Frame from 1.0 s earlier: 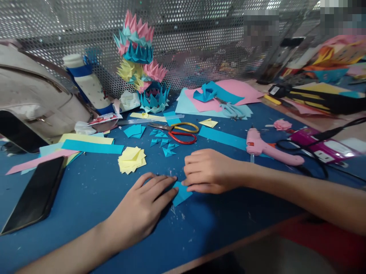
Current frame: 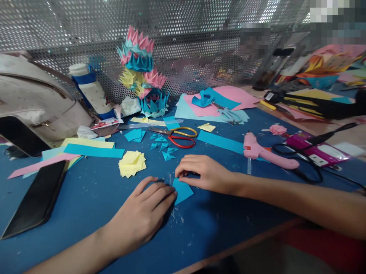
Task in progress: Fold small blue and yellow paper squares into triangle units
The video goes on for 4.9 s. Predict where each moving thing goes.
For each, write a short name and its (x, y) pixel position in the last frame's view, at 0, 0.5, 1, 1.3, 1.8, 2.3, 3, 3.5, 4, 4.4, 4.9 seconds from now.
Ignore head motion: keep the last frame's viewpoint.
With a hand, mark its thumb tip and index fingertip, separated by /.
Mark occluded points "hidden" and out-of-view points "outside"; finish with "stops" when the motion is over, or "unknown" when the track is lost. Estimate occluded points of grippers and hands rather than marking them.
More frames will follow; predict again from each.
left hand: (164, 204)/(180, 194) (163, 202)/(178, 189) (164, 202)/(178, 190) (164, 202)/(178, 192) (163, 201)/(178, 190) (163, 204)/(183, 190) (161, 206)/(184, 191) (162, 205)/(182, 193) (166, 205)/(181, 194) (167, 205)/(183, 187) (168, 203)/(181, 186)
right hand: (179, 179)/(177, 179) (182, 186)/(181, 185) (182, 184)/(183, 188) (184, 186)/(182, 189) (184, 188)/(183, 186) (184, 190)/(187, 187) (188, 186)/(199, 186) (189, 191)/(184, 189) (182, 177)/(174, 176) (182, 181)/(180, 183) (184, 183)/(180, 183)

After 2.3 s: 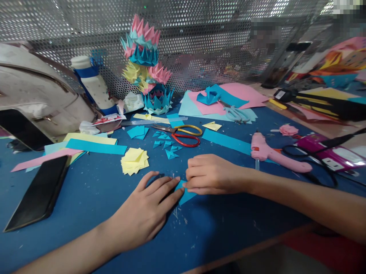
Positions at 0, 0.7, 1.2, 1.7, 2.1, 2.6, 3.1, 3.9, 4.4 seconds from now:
small blue folded paper: (185, 193) (187, 193) (185, 192) (187, 185) stops
right hand: (189, 191)/(192, 188) (192, 187)/(204, 187) (194, 192)/(189, 190) (186, 177)/(179, 176) (186, 182)/(184, 183) (188, 184)/(184, 184) (189, 182)/(186, 180) (190, 183)/(187, 183) (194, 185)/(198, 182)

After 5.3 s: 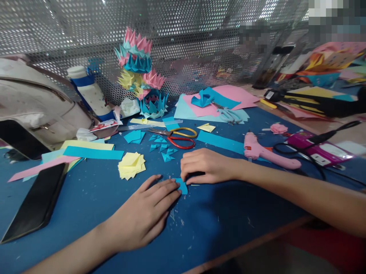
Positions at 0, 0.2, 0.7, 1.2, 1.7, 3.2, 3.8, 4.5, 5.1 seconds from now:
right hand: (187, 184)/(185, 183) (183, 184)/(184, 183) (180, 183)/(183, 182) (180, 183)/(184, 183) (181, 182)/(184, 183) (191, 189)/(188, 190) (180, 183)/(183, 182) (183, 170)/(183, 173) (191, 183)/(188, 182)

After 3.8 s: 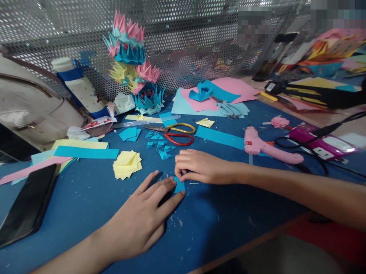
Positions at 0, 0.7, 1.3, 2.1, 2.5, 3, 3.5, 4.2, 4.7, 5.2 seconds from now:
small blue folded paper: (179, 186) (179, 184) (178, 186) (179, 185) (178, 186) (178, 184) (182, 185) (181, 190) (185, 194) (185, 197)
left hand: (161, 213)/(186, 194) (162, 213)/(187, 194) (164, 213)/(187, 196) (164, 212)/(185, 195) (160, 212)/(182, 195) (163, 214)/(183, 197) (162, 211)/(180, 194) (158, 207)/(183, 199) (169, 214)/(181, 200) (169, 215)/(180, 199)
right hand: (178, 182)/(182, 181) (181, 169)/(181, 171) (189, 182)/(186, 181) (193, 204)/(191, 203) (185, 181)/(186, 186) (183, 180)/(176, 174) (183, 182)/(189, 184) (181, 185)/(181, 175) (182, 181)/(180, 181) (182, 185)/(184, 184)

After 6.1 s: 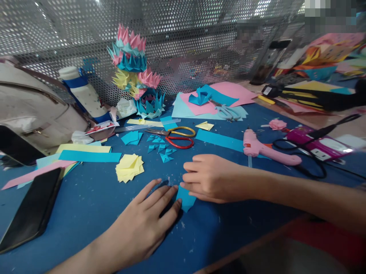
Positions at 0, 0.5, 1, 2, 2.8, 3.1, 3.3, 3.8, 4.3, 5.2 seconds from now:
left hand: (171, 219)/(182, 203) (169, 218)/(185, 204) (167, 218)/(183, 206) (179, 228)/(192, 201) (194, 248)/(200, 204) (194, 248)/(200, 204) (193, 245)/(198, 201) (195, 242)/(199, 201) (194, 241)/(200, 201) (192, 243)/(199, 208)
right hand: (187, 191)/(195, 188) (183, 185)/(186, 183) (181, 188)/(183, 189) (197, 194)/(196, 191) (190, 189)/(193, 191) (189, 190)/(192, 190) (190, 190)/(192, 190) (190, 190)/(191, 189) (208, 200)/(193, 196) (194, 190)/(197, 190)

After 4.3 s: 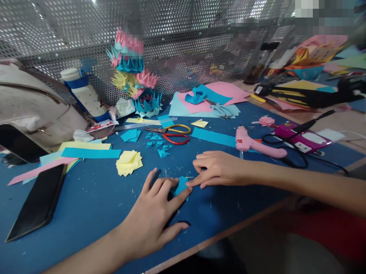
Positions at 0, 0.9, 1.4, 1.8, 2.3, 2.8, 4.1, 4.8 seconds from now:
left hand: (188, 223)/(193, 189) (186, 224)/(193, 195) (188, 224)/(195, 192) (187, 225)/(193, 196) (184, 225)/(192, 194) (185, 223)/(188, 191) stops
right hand: (200, 188)/(188, 186) (189, 180)/(192, 180) (189, 179)/(190, 180) (191, 181)/(190, 183) (187, 179)/(186, 182) (190, 183)/(190, 182) (189, 185)/(187, 185) (181, 174)/(183, 176)

